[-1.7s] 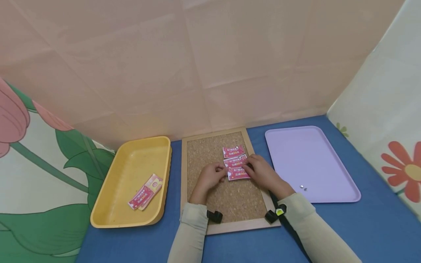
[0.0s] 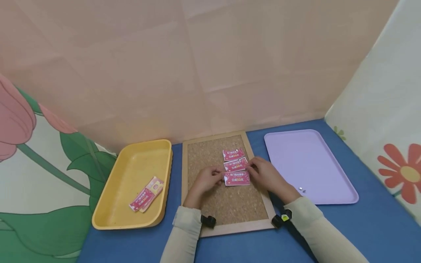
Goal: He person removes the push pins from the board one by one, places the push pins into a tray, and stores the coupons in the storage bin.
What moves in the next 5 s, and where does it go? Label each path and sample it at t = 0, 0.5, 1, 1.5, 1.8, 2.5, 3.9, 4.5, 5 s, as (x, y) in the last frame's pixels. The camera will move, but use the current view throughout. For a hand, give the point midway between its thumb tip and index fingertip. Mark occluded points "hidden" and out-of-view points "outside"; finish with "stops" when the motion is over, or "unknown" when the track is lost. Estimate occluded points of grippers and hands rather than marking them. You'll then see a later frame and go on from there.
pink coupon: (237, 178) (228, 179) (208, 179) (175, 180) (161, 182) (147, 187) (144, 197) stops
left hand: (232, 174) (223, 174) (202, 175) (169, 178) (155, 181) (140, 189) (135, 193) (157, 182) (191, 179)
right hand: (255, 168) (267, 170) (289, 176) (306, 179) (309, 182) (311, 184) (312, 184) (307, 181) (287, 173)

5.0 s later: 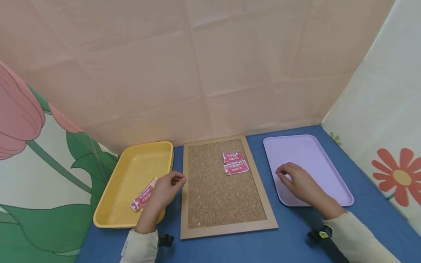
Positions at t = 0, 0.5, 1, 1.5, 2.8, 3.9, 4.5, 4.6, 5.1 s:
left hand: (193, 179) (216, 174) (226, 167) (231, 164) (233, 161) (231, 166) stops
right hand: (285, 175) (270, 171) (260, 167) (251, 159) (247, 155) (247, 161) stops

